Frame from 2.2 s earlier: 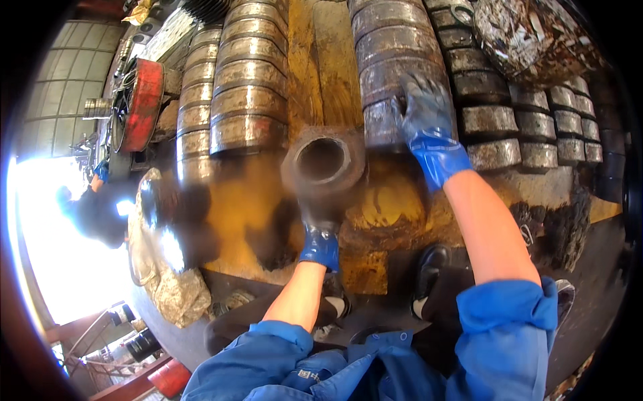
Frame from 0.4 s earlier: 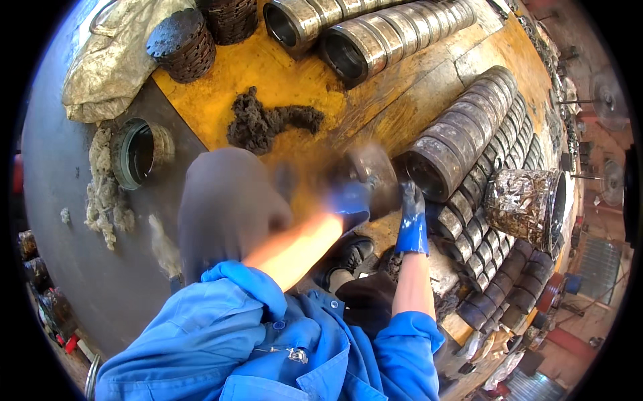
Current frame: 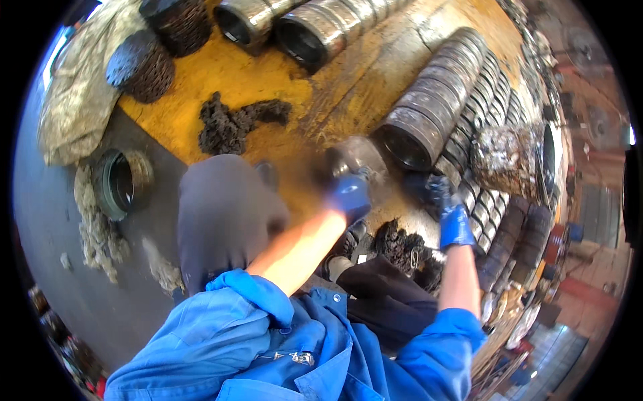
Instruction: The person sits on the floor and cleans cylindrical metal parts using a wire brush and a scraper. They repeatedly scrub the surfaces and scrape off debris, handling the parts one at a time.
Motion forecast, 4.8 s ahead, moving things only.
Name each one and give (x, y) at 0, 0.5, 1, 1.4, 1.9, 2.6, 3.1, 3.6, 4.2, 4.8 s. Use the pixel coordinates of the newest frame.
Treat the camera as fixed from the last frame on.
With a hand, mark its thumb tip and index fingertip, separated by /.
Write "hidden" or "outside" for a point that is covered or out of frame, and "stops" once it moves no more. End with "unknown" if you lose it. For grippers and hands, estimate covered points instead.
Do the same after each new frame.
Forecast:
thick steel ring: (356, 165) (355, 170) (346, 136) (350, 151) (355, 174) (362, 193) (369, 191) (369, 187) (378, 174) (380, 171)
flat metal scraper with crossbar: hidden hidden (345, 269) (345, 269) (359, 280) (517, 350) (488, 260) (486, 271) (468, 238) (480, 241)
left hand: (352, 173)/(361, 175) (341, 161)/(345, 166) (331, 145)/(329, 151) (318, 143)/(319, 151) (351, 152)/(348, 151) (356, 189)/(382, 159) (355, 191)/(394, 178) (373, 196)/(390, 176) (369, 175)/(396, 153) (391, 158)/(395, 144)
right hand: (443, 178)/(435, 178) (419, 292)/(413, 291) (334, 302)/(334, 308) (323, 281)/(324, 284) (355, 297)/(354, 295) (503, 362)/(514, 344) (496, 279)/(501, 263) (481, 285)/(489, 275) (462, 266)/(470, 255) (469, 278)/(476, 266)

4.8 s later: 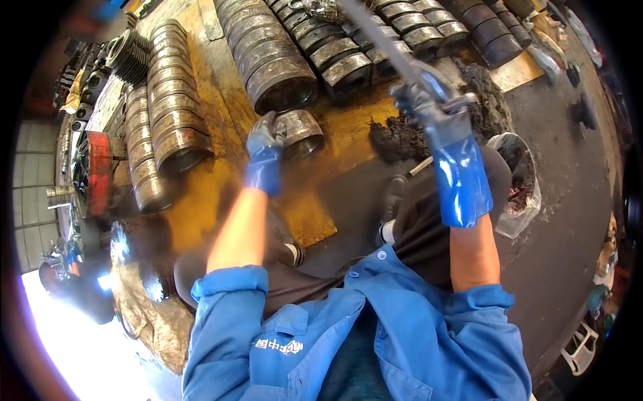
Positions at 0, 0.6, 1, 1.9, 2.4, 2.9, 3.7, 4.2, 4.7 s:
flat metal scraper with crossbar: (392, 52) (342, 143) (343, 133) (340, 121) (335, 128) (326, 134) (329, 139) (346, 139) (344, 134)
left hand: (284, 122)/(277, 111) (273, 127)/(269, 119) stops
right hand: (419, 92)/(412, 73) (368, 162)/(360, 146) (376, 145)/(361, 135) (365, 128)/(345, 120) (356, 130)/(339, 123) (341, 133)/(331, 123) (345, 134)/(332, 125) (369, 136)/(354, 129) (357, 136)/(352, 132)

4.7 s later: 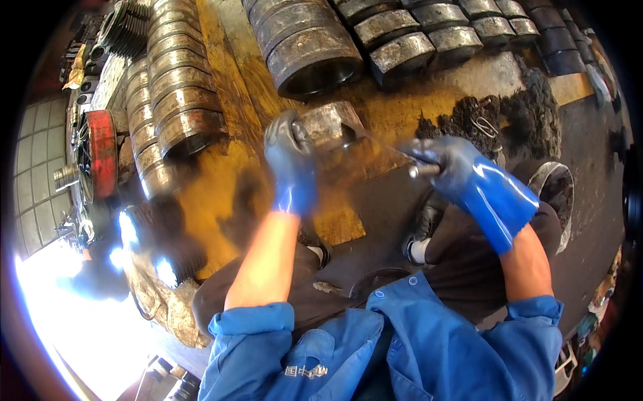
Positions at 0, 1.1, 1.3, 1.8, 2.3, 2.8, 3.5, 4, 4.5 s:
thick steel ring: (329, 129) (333, 133) (331, 132) (336, 131) (332, 132) (333, 132) (327, 132) (329, 139) (305, 159)
flat metal scraper with crossbar: (389, 147) (388, 121) (384, 122) (386, 127) (405, 142) (399, 128) (393, 137) (376, 161) (360, 170)
left hand: (294, 127)/(290, 115) (290, 129)/(288, 116) (290, 129)/(287, 116) (291, 129)/(288, 117) (292, 130)/(289, 117) (292, 128)/(288, 116) (290, 130)/(287, 116) (293, 127)/(290, 114) (186, 118)/(183, 93)
right hand: (408, 158)/(403, 153) (410, 137)/(397, 126) (409, 134)/(395, 125) (408, 137)/(397, 135) (410, 144)/(403, 140) (412, 141)/(400, 130) (416, 132)/(408, 143) (406, 176)/(391, 163) (378, 168)/(364, 158)

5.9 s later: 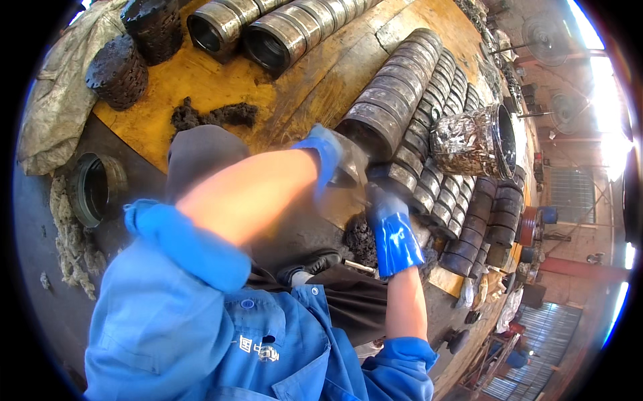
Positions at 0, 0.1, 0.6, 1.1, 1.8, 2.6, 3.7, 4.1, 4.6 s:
flat metal scraper with crossbar: hidden hidden hidden (355, 175) (370, 182) (382, 197) (372, 207) (366, 210) (358, 214)
left hand: (329, 157)/(329, 152) (328, 161)/(327, 157) (316, 167)/(319, 163) (318, 166)/(320, 162) (321, 165)/(319, 159) (314, 164)/(321, 160) (314, 164)/(321, 159) (326, 162)/(317, 147) (312, 158)/(313, 148)

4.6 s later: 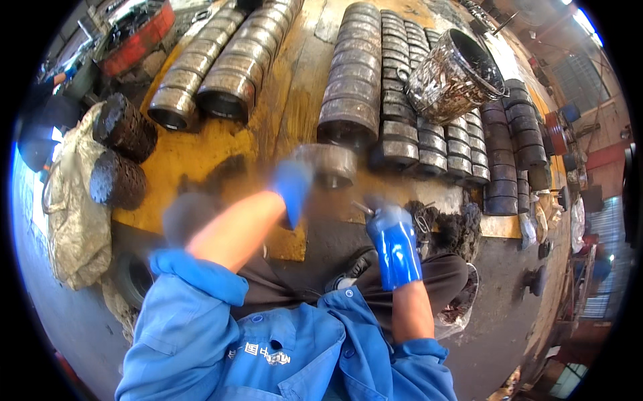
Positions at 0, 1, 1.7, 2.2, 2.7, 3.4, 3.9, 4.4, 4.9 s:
thick steel ring: (325, 165) (411, 227) (411, 227) (371, 181) (347, 150) (345, 128) (348, 130) (352, 129) (354, 134)
flat metal scraper with crossbar: (364, 208) (317, 182) (296, 161) (288, 185) (282, 179) (283, 184) (282, 180) (291, 182) (309, 164)
left hand: (311, 174)/(310, 165) (341, 214)/(329, 185) (281, 173)/(285, 160) (281, 198)/(290, 182) (274, 193)/(281, 175) (269, 193)/(278, 179) (276, 196)/(274, 192) (276, 204)/(279, 196) (290, 196)/(304, 177)
right hand: (373, 214)/(372, 197) (315, 207)/(323, 189) (359, 196)/(375, 187) (353, 158)/(367, 149) (341, 144)/(347, 144) stops

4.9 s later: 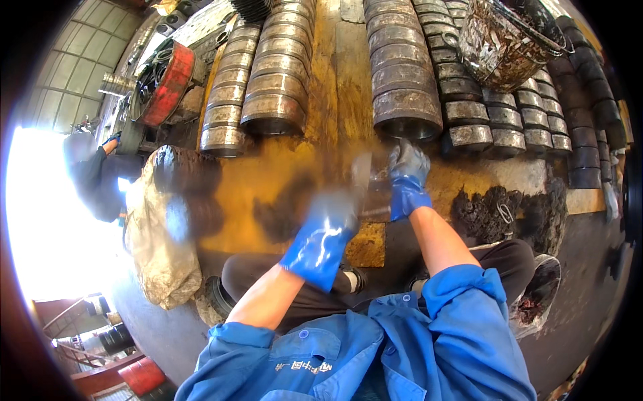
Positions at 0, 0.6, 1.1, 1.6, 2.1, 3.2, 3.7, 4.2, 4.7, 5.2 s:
thick steel ring: (381, 170) (383, 180) (394, 184) (407, 188) (413, 195) (412, 188) (418, 185) (405, 182) (401, 188) (397, 183)
flat metal scraper with crossbar: (360, 183) (363, 190) (378, 207) (380, 186) (364, 191) (340, 202) (334, 191) (325, 195) (324, 193) (328, 205)
left hand: (346, 223)/(357, 199) (354, 219)/(360, 208) (364, 224)/(368, 215) (372, 210)/(377, 201) (354, 207)/(360, 194) (329, 214)/(331, 200) (321, 207)/(322, 199) (306, 202)/(314, 196) (311, 208)/(312, 199) (321, 220)/(323, 215)

